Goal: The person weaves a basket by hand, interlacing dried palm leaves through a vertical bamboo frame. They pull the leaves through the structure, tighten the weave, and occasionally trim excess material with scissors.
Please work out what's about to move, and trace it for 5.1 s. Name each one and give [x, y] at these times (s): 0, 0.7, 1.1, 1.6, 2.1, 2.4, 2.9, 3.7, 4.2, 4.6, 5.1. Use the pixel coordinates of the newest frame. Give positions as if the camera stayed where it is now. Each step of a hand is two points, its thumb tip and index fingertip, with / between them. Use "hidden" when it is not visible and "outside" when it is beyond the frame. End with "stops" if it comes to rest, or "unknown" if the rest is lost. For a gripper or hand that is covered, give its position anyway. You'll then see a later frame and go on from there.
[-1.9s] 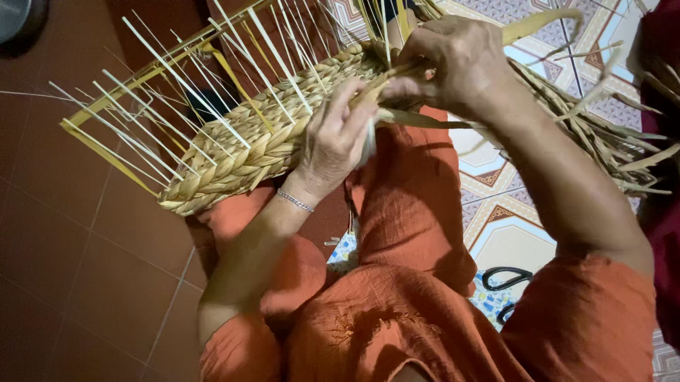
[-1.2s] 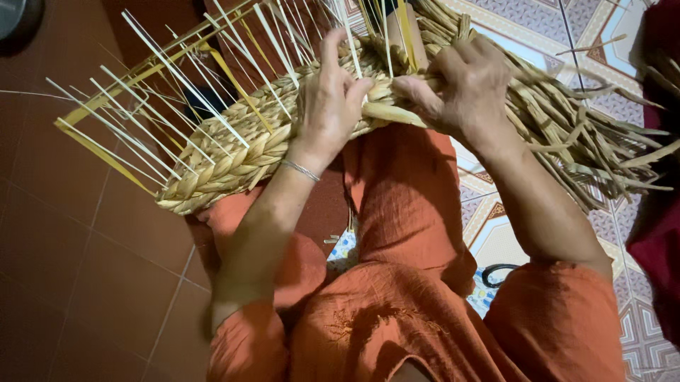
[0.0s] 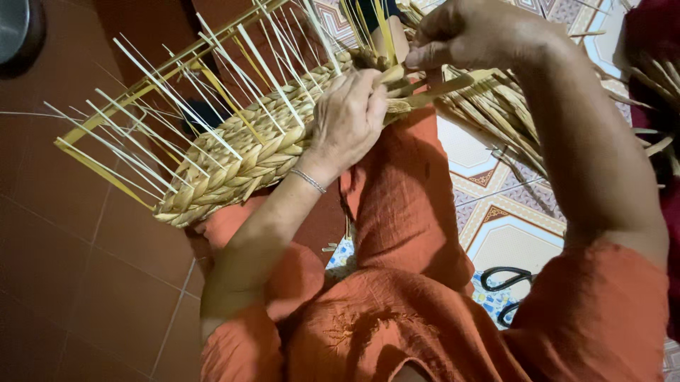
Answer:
left hand: [381, 82]/[382, 81] [370, 79]/[364, 71] [373, 71]/[341, 29] [382, 108]/[390, 73] [385, 69]/[379, 64] [390, 73]/[387, 89] [412, 64]/[393, 92] [406, 61]/[390, 82] [399, 108]/[387, 98] [392, 86]/[384, 86] [404, 62]/[382, 91]
right hand: [410, 63]/[412, 61] [396, 79]/[425, 79] [416, 105]/[440, 85] [474, 45]/[470, 44] [405, 61]/[396, 50] [397, 32]/[384, 21] [478, 5]/[463, 21] [439, 86]/[435, 89] [453, 60]/[467, 59] [441, 59]/[447, 56] [403, 57]/[419, 71]

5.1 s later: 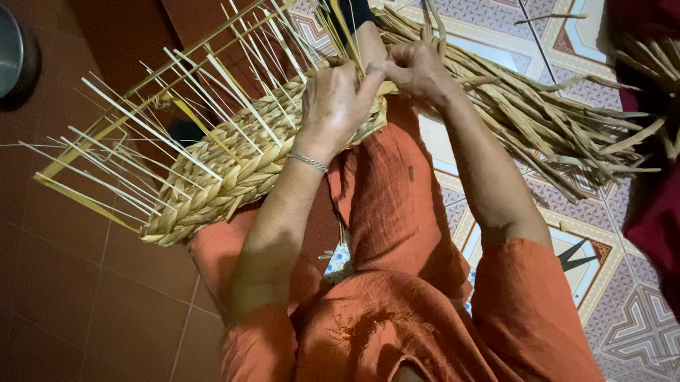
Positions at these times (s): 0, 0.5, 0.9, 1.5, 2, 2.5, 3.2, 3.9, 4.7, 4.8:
woven basket with upright frame: [234, 138] [199, 145] [196, 162] [165, 171] [170, 190] [171, 199] [167, 204] [154, 214] [163, 205] [153, 214]
dried palm leaf strand: [385, 80] [330, 92] [220, 167] [97, 240] [98, 280] [96, 301] [14, 301] [72, 322] [97, 314] [71, 336]
dried palm leaf strand: hidden [347, 103] [275, 168] [219, 256] stops
left hand: [375, 73]/[357, 102] [306, 95]/[289, 131] [200, 178]/[210, 185] [106, 222]/[118, 222] [146, 244]/[88, 248] [164, 250]/[165, 244] [189, 255]/[182, 244] [168, 251]/[163, 254] [147, 252]/[116, 249] [141, 254]/[79, 265]
right hand: [377, 67]/[394, 78] [365, 86]/[375, 88] [305, 113]/[313, 105] [217, 153]/[235, 147] [220, 166]/[210, 104] [207, 184]/[191, 159] [135, 222]/[127, 226] [172, 218]/[192, 205] [190, 227]/[202, 208] [184, 240]/[184, 213]

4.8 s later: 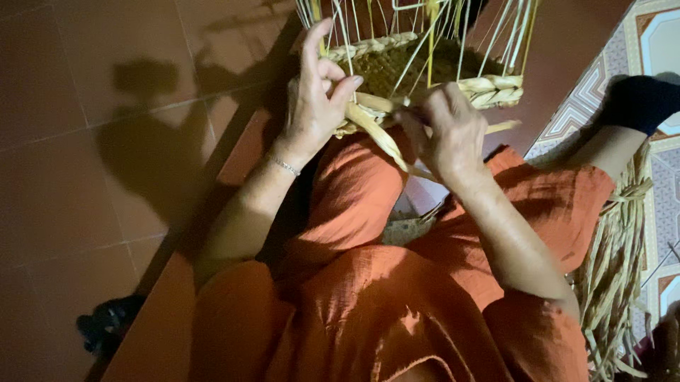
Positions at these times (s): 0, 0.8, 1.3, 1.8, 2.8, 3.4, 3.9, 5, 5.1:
woven basket with upright frame: [416, 69] [416, 69] [402, 70] [404, 71] [411, 69] [421, 80] [428, 79] [433, 81] [433, 82]
dried palm leaf strand: [385, 105] [411, 119] [411, 119] [411, 119] [395, 128] [437, 154] stops
dried palm leaf strand: [393, 151] [438, 126] [395, 71] [421, 79] [495, 103] stops
left hand: [355, 77]/[327, 26] [380, 96]/[376, 83] [369, 127]/[368, 109] [373, 101]/[385, 72] [363, 70]/[360, 59] outside [428, 16]/outside [440, 13]/outside [440, 13]/outside
right hand: [394, 111]/[418, 94] [411, 135]/[411, 124] [424, 58]/[423, 42] [431, 69]/[429, 77] [404, 109]/[426, 102] outside outside/[448, 2] stops

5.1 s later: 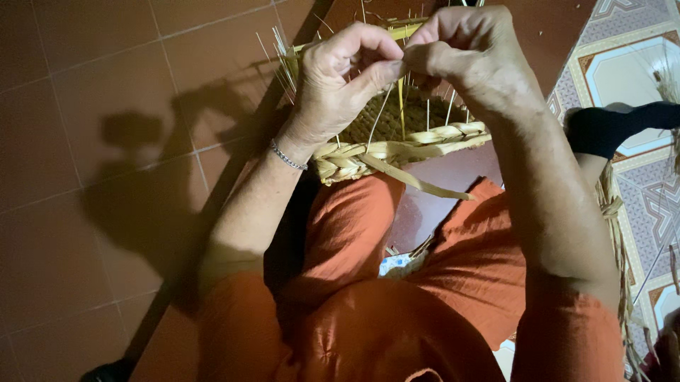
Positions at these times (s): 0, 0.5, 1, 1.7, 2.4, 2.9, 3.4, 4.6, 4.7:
woven basket with upright frame: [402, 119] [399, 120] [398, 118] [384, 109] [380, 108] [381, 114] [386, 117] [381, 109] [379, 112]
thin pale bamboo stick: hidden hidden hidden [331, 111] [327, 115] [334, 116] [341, 118] [320, 119] [314, 126]
left hand: [402, 64]/[395, 54] [399, 73]/[392, 60] [400, 74]/[389, 68] [332, 104]/[325, 91] [317, 91]/[324, 85] [325, 97]/[324, 86] [332, 100]/[334, 93] [290, 104]/[294, 100] [275, 111]/[278, 108]
right hand: [414, 51]/[411, 55] [412, 58]/[407, 63] [413, 63]/[406, 69] [378, 128]/[379, 130] [357, 102]/[358, 107] [350, 82]/[347, 93] [350, 88]/[356, 98] [396, 99]/[382, 101] [408, 104]/[397, 106]

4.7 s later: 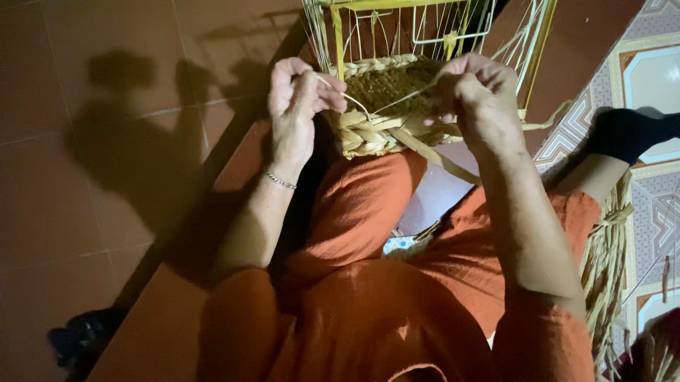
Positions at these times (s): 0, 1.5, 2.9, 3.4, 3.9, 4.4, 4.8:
woven basket with upright frame: [420, 87] [442, 88] [435, 85] [431, 89] [434, 84] [450, 78] [457, 80]
black-handled scissors: hidden outside outside outside [523, 341] [456, 166] [457, 139]
thin pale bamboo stick: [345, 95] hidden [349, 75] [343, 82] [344, 89] [362, 93] [359, 88]
left hand: [306, 74]/[309, 70] [373, 70]/[374, 69] [365, 80]/[368, 77] [361, 90]/[364, 88] [364, 92]/[366, 90] [372, 94]/[375, 87] [377, 90]/[376, 84]
right hand: [453, 82]/[441, 82] [515, 334]/[515, 332] [472, 368]/[479, 374] [486, 377]/[495, 378] [518, 359]/[515, 335] [460, 207]/[479, 167] [464, 179]/[484, 135]

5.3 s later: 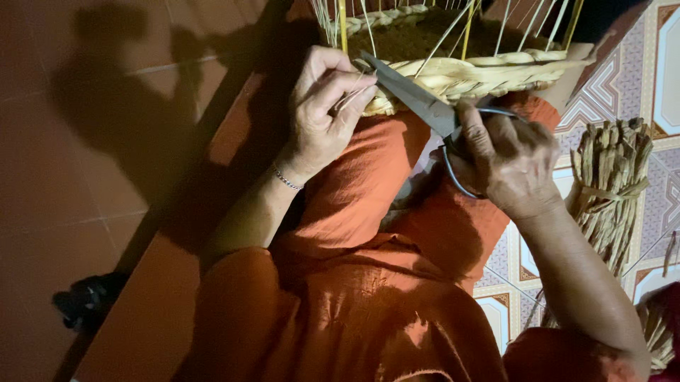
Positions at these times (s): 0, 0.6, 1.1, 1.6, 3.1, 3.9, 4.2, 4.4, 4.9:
woven basket with upright frame: [446, 51] [432, 54] [445, 42] [453, 32] [444, 40] [448, 35] [457, 26] [473, 26] [492, 25]
black-handled scissors: [442, 119] [596, 149] [516, 229] [515, 240] stops
dried palm leaf strand: [446, 106] [446, 106] [446, 106] [412, 90] [436, 67] [457, 59] [433, 62] [439, 74] [488, 74]
dried palm leaf strand: [499, 72] [499, 72] [499, 72] [510, 55] [527, 106] [527, 106] [550, 110] [555, 131] [603, 146]
left hand: [371, 88]/[368, 79] [268, 67]/[266, 58] [422, 44]/[415, 46] [400, 60]/[392, 54] [441, 77]/[424, 69] [407, 35]/[410, 20] [397, 24]/outside [390, 41]/[392, 14] [409, 44]/[415, 26]
right hand: [452, 141]/[465, 96] [550, 172]/[579, 158] [498, 246]/[521, 242] [440, 54]/[469, 35] [479, 53]/[473, 50] [499, 68]/[530, 65] [491, 71]/[518, 81] [519, 94]/[529, 95] [621, 221]/[629, 222]

